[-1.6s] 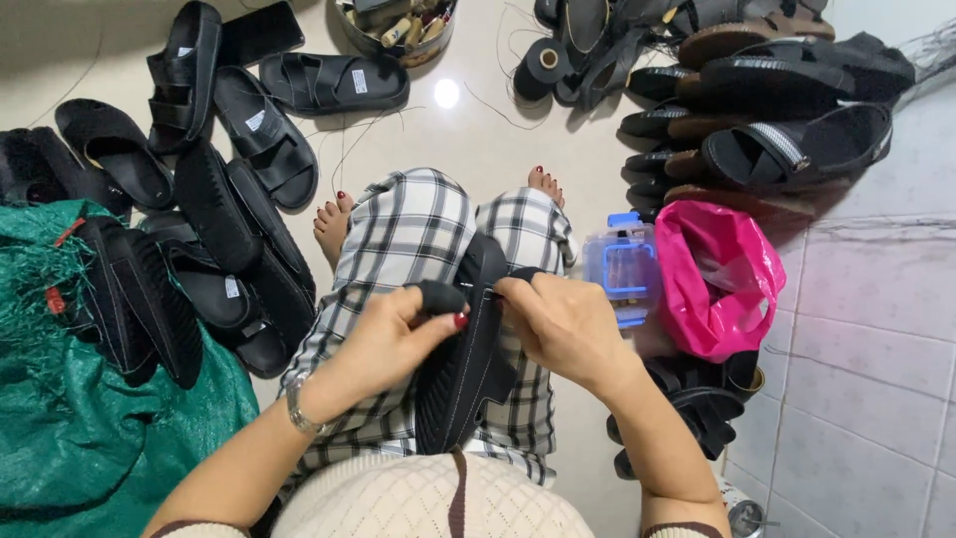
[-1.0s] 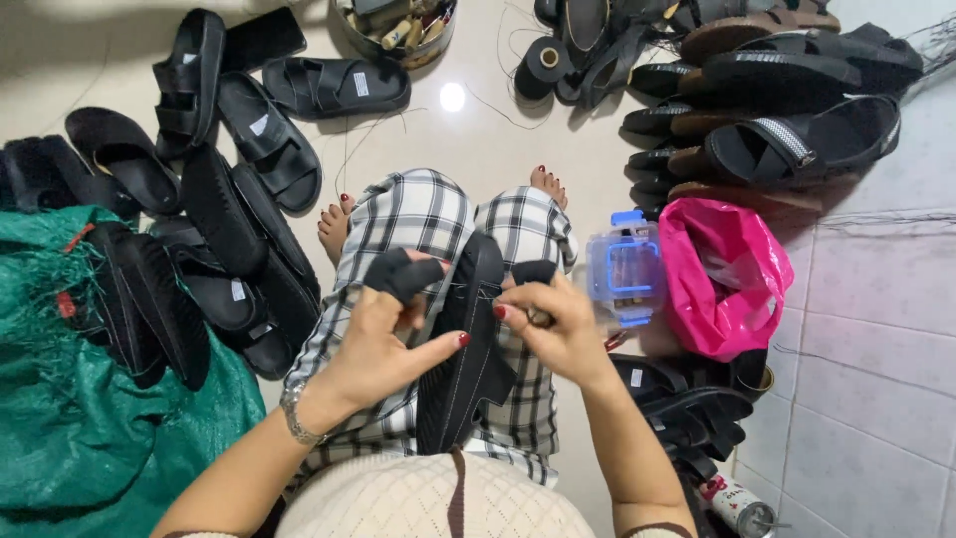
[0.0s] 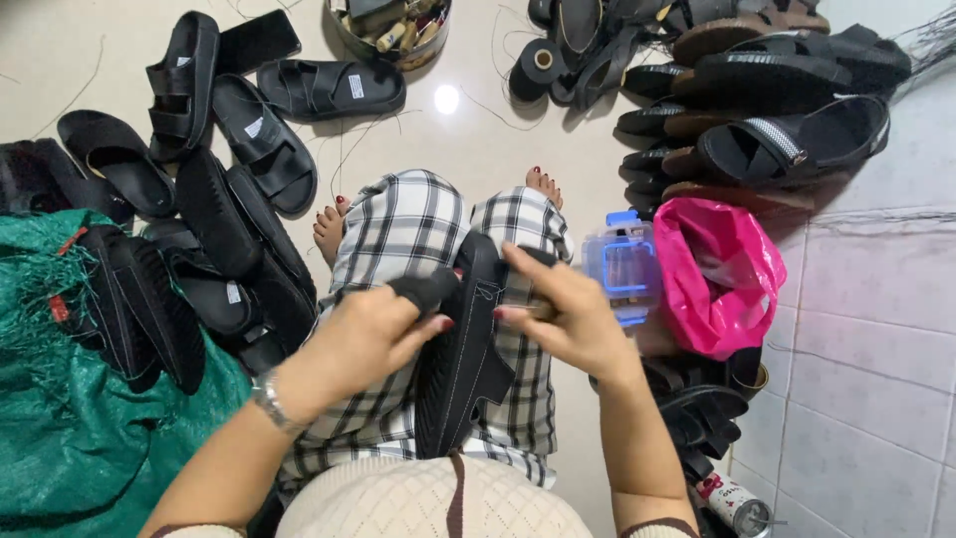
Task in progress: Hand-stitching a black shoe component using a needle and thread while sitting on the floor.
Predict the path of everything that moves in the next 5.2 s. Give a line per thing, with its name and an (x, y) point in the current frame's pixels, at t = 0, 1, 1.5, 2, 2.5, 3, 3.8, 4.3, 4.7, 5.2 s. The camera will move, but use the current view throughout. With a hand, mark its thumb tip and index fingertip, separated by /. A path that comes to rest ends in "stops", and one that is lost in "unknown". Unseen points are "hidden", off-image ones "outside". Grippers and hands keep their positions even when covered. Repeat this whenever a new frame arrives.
black slide sandal: (462, 351) (464, 349) (467, 306) (464, 333) (463, 342) (458, 346) (460, 332) stops
wooden-handled stitching awl: (535, 311) (559, 261) (487, 236) (496, 270) (505, 303) (518, 310) (498, 300) (522, 313) (540, 323) (532, 342)
thin stitching thread: (485, 296) (493, 286) (492, 290) (492, 293) (489, 307) (472, 317) (478, 295) (483, 298) (486, 300) (490, 300)
left hand: (433, 326)/(400, 332) (439, 364)/(407, 390) (452, 381)/(434, 335) (295, 278)/(257, 259) (459, 333)/(459, 254) (467, 339)/(459, 272) (421, 344)/(430, 337) (474, 338)/(449, 326) (460, 335)/(442, 271) (449, 322)/(444, 280)
right hand: (502, 321)/(506, 292) (529, 243)/(533, 256) (468, 232)/(486, 194) (569, 321)/(545, 274) (543, 318)/(499, 293) (543, 334)/(499, 298) (508, 300)/(507, 295) (551, 341)/(503, 290) (511, 324)/(510, 298) (542, 341)/(527, 321)

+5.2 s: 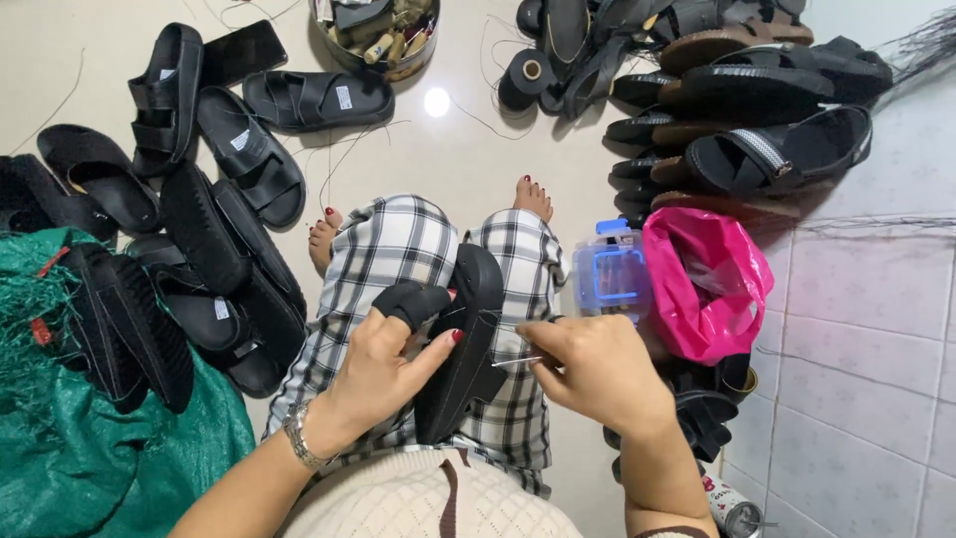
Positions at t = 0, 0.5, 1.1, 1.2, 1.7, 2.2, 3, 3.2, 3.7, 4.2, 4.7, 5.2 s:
wooden-handled stitching awl: (532, 359) (776, 322) (558, 292) (551, 285) (543, 284) (539, 283) (562, 308) (574, 317) (561, 291) (554, 277) (533, 254) (556, 267)
left hand: (449, 339)/(444, 296) (259, 283)/(224, 234) (435, 403)/(419, 401) (441, 400)/(465, 388) (460, 312)/(424, 329) (439, 380)/(401, 404) (308, 355)/(329, 327) (303, 284)/(285, 264) (479, 322)/(420, 347) (432, 341)/(387, 360) (452, 334)/(412, 360) (428, 363)/(404, 376)
right hand: (541, 358)/(526, 338) (755, 291)/(778, 258) (523, 297)/(523, 309) (517, 288)/(516, 294) (504, 274)/(502, 291) (499, 282)/(504, 288) (527, 305)/(530, 310) (538, 306)/(531, 318) (517, 278)/(515, 290) (512, 263)/(507, 275) (485, 239)/(484, 251) (515, 261)/(522, 266)

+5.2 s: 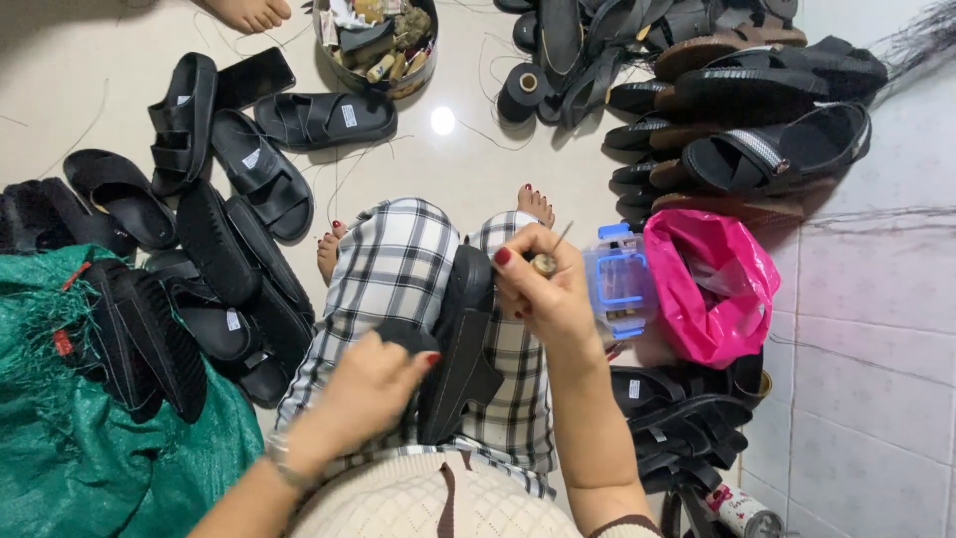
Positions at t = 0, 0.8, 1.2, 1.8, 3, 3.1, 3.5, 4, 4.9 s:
wooden-handled stitching awl: (544, 263) (537, 288) (535, 281) (535, 270) (597, 255) (585, 269) (534, 326) (557, 337) (497, 315)
thin stitching thread: (478, 309) (479, 306) (472, 299) (472, 313) (497, 293) (497, 292) (485, 315) (494, 322) (488, 305)
left hand: (427, 365)/(404, 379) (486, 311)/(428, 346) (466, 311)/(419, 346) (440, 364)/(381, 377) (279, 287)/(270, 332) (243, 286)/(211, 295) (442, 319)/(420, 289) (486, 341)/(463, 292) (477, 339)/(469, 273)
right hand: (504, 259)/(511, 263) (488, 284)/(490, 296) (488, 275)/(484, 284) (492, 267)/(494, 272) (572, 264)/(595, 229) (574, 316)/(558, 285) (533, 323)/(527, 320) (532, 339)/(539, 349) (505, 317)/(511, 325)

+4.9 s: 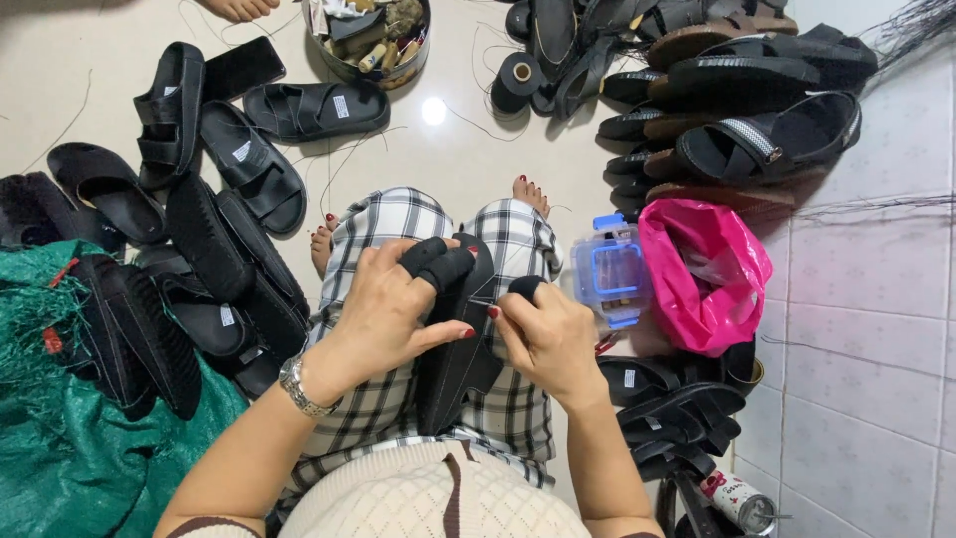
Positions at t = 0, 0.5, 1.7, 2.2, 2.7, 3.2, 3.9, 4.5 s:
wooden-handled stitching awl: (490, 306) (491, 304) (522, 304) (527, 299) hidden hidden (486, 314) hidden
thin stitching thread: (481, 296) (480, 297) (462, 300) (461, 299) (460, 298) (453, 298) hidden hidden
left hand: (470, 331)/(461, 265) (468, 331)/(461, 261) (346, 286)/(316, 251) (448, 340)/(447, 258) (456, 340)/(451, 261) (462, 336)/(454, 252) (467, 344)/(438, 348) (447, 338)/(444, 326)
right hand: (498, 308)/(504, 315) (501, 307)/(507, 317) (524, 319)/(481, 290) (533, 318)/(485, 289) (534, 326)/(488, 285) (501, 300)/(480, 289) (502, 302)/(483, 293) (495, 304)/(472, 285)

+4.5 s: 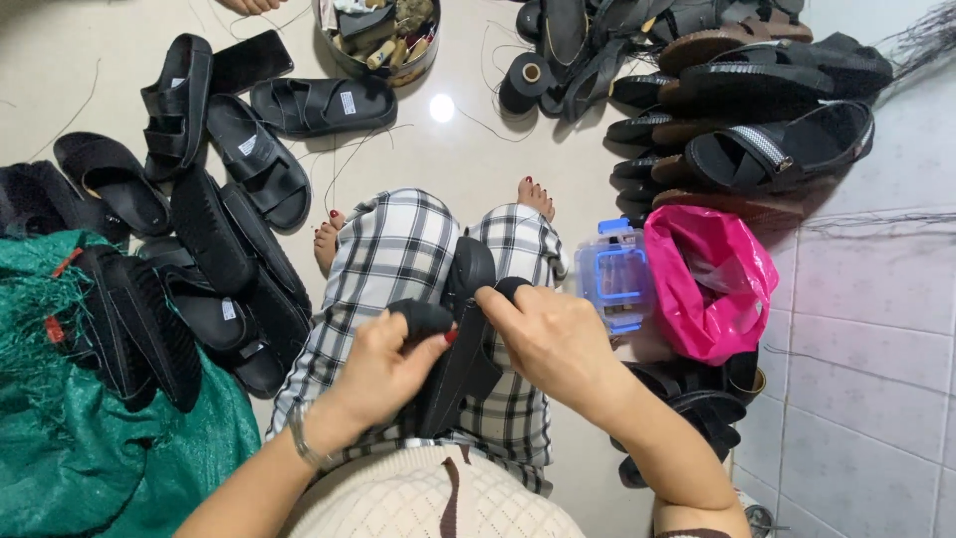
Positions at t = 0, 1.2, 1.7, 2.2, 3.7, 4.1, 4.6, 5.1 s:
wooden-handled stitching awl: hidden (465, 305) (468, 305) (532, 322) (536, 319) (534, 294) (540, 303) (536, 315)
thin stitching thread: hidden (453, 311) (453, 305) (474, 303) (480, 309) (481, 307) stops
left hand: (452, 342)/(449, 330) (432, 333)/(426, 327) (439, 327)/(443, 310) (424, 324)/(430, 305) (431, 337)/(395, 352) (450, 334)/(474, 292) (445, 361)/(414, 389) (236, 296)/(196, 317)
right hand: (501, 309)/(479, 290) (500, 313)/(470, 272) (500, 311)/(483, 292) (504, 329)/(504, 304) (505, 325)/(503, 270) (502, 288)/(492, 303) (506, 293)/(505, 302) (577, 329)/(543, 284)

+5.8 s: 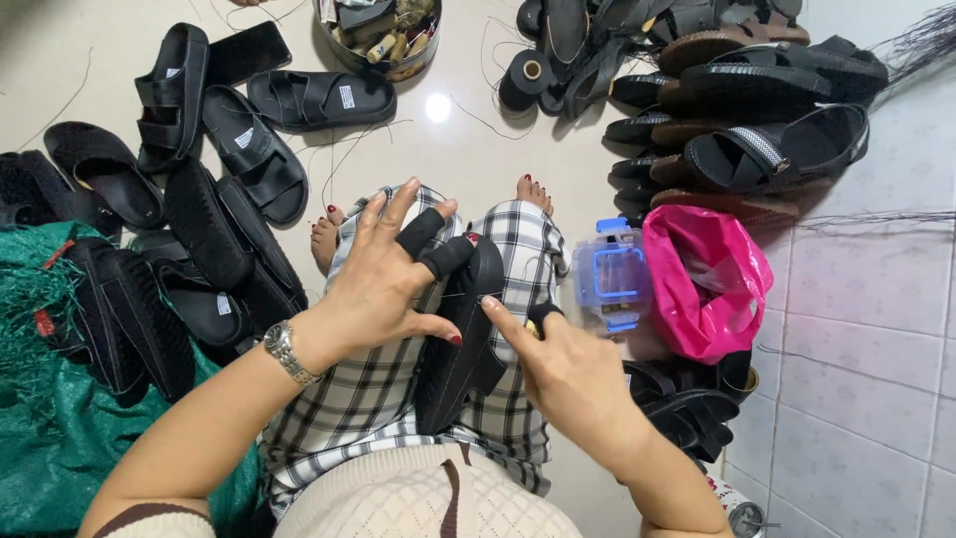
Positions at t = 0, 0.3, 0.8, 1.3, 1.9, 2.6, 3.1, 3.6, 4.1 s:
wooden-handled stitching awl: (530, 327) (523, 321) (487, 303) (519, 320) (563, 343) (506, 310) (528, 302) (572, 309) (502, 308)
thin stitching thread: (466, 294) (462, 297) (457, 304) (488, 302) (495, 294) (485, 291) stops
left hand: (455, 339)/(469, 240) (458, 343)/(473, 244) (421, 367)/(427, 358) (463, 338)/(443, 314) (453, 332)/(437, 282) (430, 308)/(425, 280) (429, 313)/(426, 287) stops
right hand: (529, 346)/(484, 301) (521, 332)/(482, 301) (497, 313)/(497, 295) (546, 346)/(512, 293) (526, 357)/(529, 365) (529, 292)/(509, 263) (536, 301)/(537, 294) (526, 306)/(534, 267) (525, 274)/(505, 257)

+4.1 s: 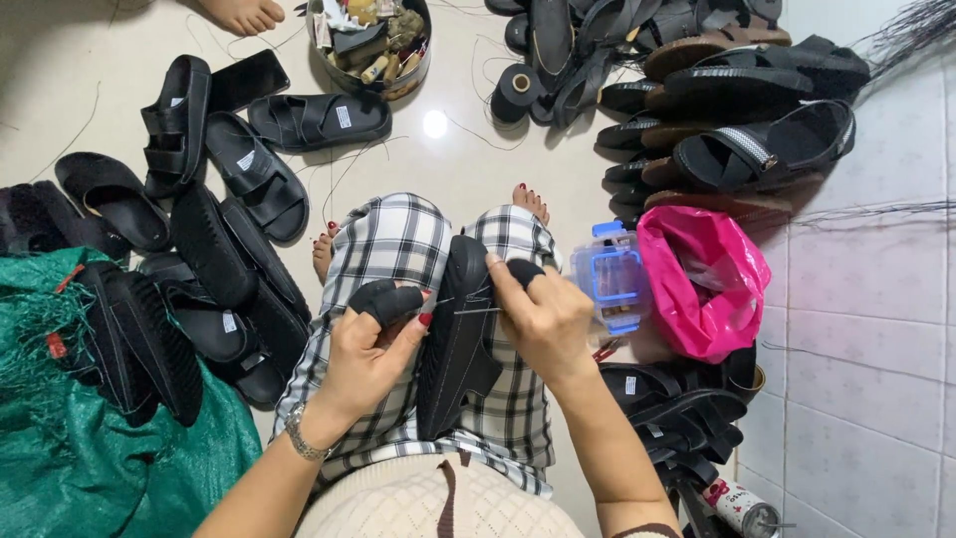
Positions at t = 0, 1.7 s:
wooden-handled stitching awl: (490, 311) (481, 256)
left hand: (424, 319)/(420, 296) (186, 469)/(193, 438)
right hand: (510, 276)/(490, 260) (475, 274)/(468, 250)

